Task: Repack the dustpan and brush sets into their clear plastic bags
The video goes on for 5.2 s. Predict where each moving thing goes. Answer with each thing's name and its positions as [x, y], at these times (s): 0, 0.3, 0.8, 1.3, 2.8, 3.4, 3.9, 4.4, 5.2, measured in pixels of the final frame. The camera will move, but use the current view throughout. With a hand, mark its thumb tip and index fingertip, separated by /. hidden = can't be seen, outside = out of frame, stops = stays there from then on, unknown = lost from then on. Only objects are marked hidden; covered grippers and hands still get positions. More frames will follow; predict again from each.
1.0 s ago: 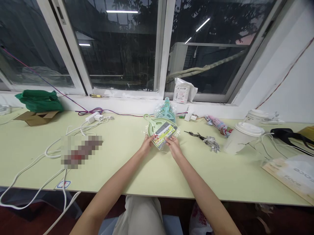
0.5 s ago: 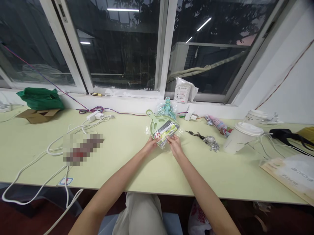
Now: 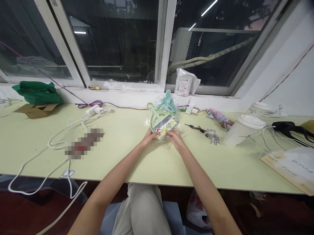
light green dustpan: [162, 122] [162, 122] [163, 122] [158, 123] [165, 123] [166, 111] stops
light green hand brush: [161, 121] [162, 121] [163, 120] [157, 121] [165, 122] [166, 110] stops
yellow-green label card: [165, 127] [166, 128] [167, 126] [159, 127] [165, 129] [165, 117] stops
clear plastic bag: [163, 124] [164, 124] [165, 124] [160, 127] [165, 125] [165, 112] stops
left hand: [160, 132]/[158, 126] [160, 132]/[157, 125] [161, 133]/[160, 129] [153, 130]/[153, 125] [157, 129]/[154, 124] [160, 116]/[153, 109] [154, 119]/[147, 115] [147, 132]/[149, 128] [148, 130]/[151, 127]
right hand: [165, 130]/[168, 128] [165, 130]/[168, 128] [167, 129]/[170, 128] [173, 129]/[173, 126] [174, 127]/[175, 125] [173, 116]/[178, 111] [176, 121]/[178, 118] [168, 135]/[168, 136] unknown

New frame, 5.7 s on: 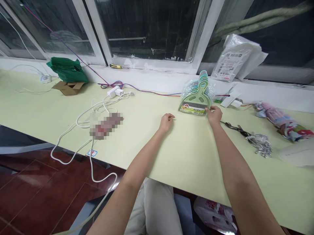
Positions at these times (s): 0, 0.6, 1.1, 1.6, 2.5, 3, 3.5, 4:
light green dustpan: [196, 102] [187, 128] [184, 121] [190, 121] [202, 124] [196, 125] [193, 134] [184, 126]
light green hand brush: [196, 102] [186, 126] [184, 118] [190, 118] [202, 123] [196, 122] [194, 135] [230, 143]
yellow-green label card: [193, 110] [185, 136] [185, 127] [192, 126] [203, 129] [197, 129] [247, 134] [247, 134]
clear plastic bag: [195, 104] [187, 133] [188, 126] [195, 126] [159, 111] [139, 102] stops
left hand: [171, 120]/[175, 119] [179, 120]/[178, 118] [174, 115]/[174, 112] [178, 117]/[177, 110] unknown
right hand: [207, 106]/[209, 108] [206, 124]/[209, 124] [191, 132]/[192, 133] [200, 127]/[197, 127] [202, 129]/[207, 127] [197, 132]/[198, 131] [212, 125]/[207, 126] [223, 122]/[214, 127]

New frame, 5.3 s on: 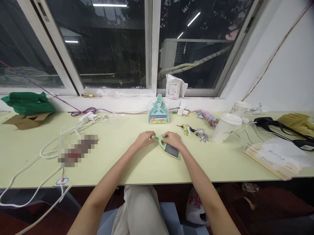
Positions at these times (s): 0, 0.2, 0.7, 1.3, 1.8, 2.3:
light green dustpan: [168, 146] [167, 147] [165, 142] [147, 130] [143, 131] [144, 130]
light green hand brush: [168, 147] [168, 148] [166, 144] [147, 130] [144, 131] [145, 130]
yellow-green label card: [186, 130] [186, 130] [186, 130] [173, 128] [159, 136] [164, 135]
left hand: [156, 140]/[156, 137] [156, 141]/[159, 140] [157, 137]/[158, 132] [143, 130]/[142, 128] [140, 129]/[137, 129] [141, 128]/[138, 129]
right hand: [163, 140]/[164, 139] [162, 141]/[163, 141] [161, 138]/[162, 137] [181, 136]/[174, 132] [162, 136]/[161, 137] [163, 135]/[165, 131]

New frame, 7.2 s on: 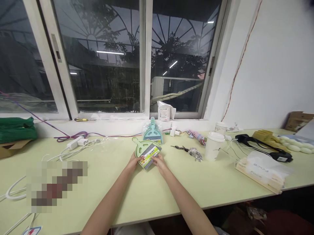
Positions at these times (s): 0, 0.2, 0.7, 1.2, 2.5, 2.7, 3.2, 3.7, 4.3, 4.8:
light green dustpan: [147, 153] [147, 154] [147, 153] [147, 153] [146, 154] [150, 150] [149, 151] [141, 154] [144, 159] [134, 143]
light green hand brush: [146, 152] [146, 153] [147, 152] [146, 152] [145, 152] [149, 148] [148, 149] [140, 151] [143, 158] [134, 143]
yellow-green label card: [149, 157] [150, 157] [150, 156] [150, 156] [149, 157] [152, 153] [151, 155] [142, 157] [144, 166] [133, 148]
clear plastic bag: [108, 142] [108, 142] [108, 142] hidden hidden [148, 148] [148, 149] [142, 157] [142, 161] [132, 139]
left hand: [146, 157]/[142, 151] [146, 157]/[143, 151] [114, 151]/[112, 146] unknown
right hand: [151, 157]/[154, 155] [151, 157]/[154, 155] [150, 156]/[154, 154] [151, 157]/[153, 154] [150, 157]/[153, 156] [152, 156]/[155, 154] [152, 155]/[154, 153] [154, 160]/[153, 151] [152, 161]/[153, 155] [141, 147]/[144, 143]

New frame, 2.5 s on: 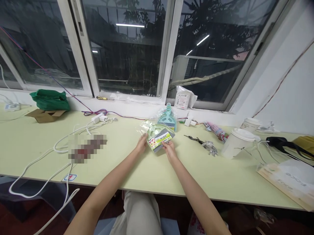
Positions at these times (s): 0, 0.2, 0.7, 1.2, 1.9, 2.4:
light green dustpan: [158, 138] [162, 134] [161, 135] [153, 136] [155, 142] [147, 125]
light green hand brush: [158, 136] [162, 133] [160, 134] [153, 134] [155, 141] [147, 125]
yellow-green label card: [160, 140] [164, 138] [163, 139] [154, 140] [155, 148] [146, 130]
clear plastic bag: hidden [163, 133] [162, 134] [156, 140] [156, 144] [147, 123]
right hand: [161, 141]/[164, 140] [164, 140]/[166, 139] [164, 139]/[166, 138] [166, 145]/[166, 136] [163, 145]/[164, 140] [153, 131]/[157, 127]

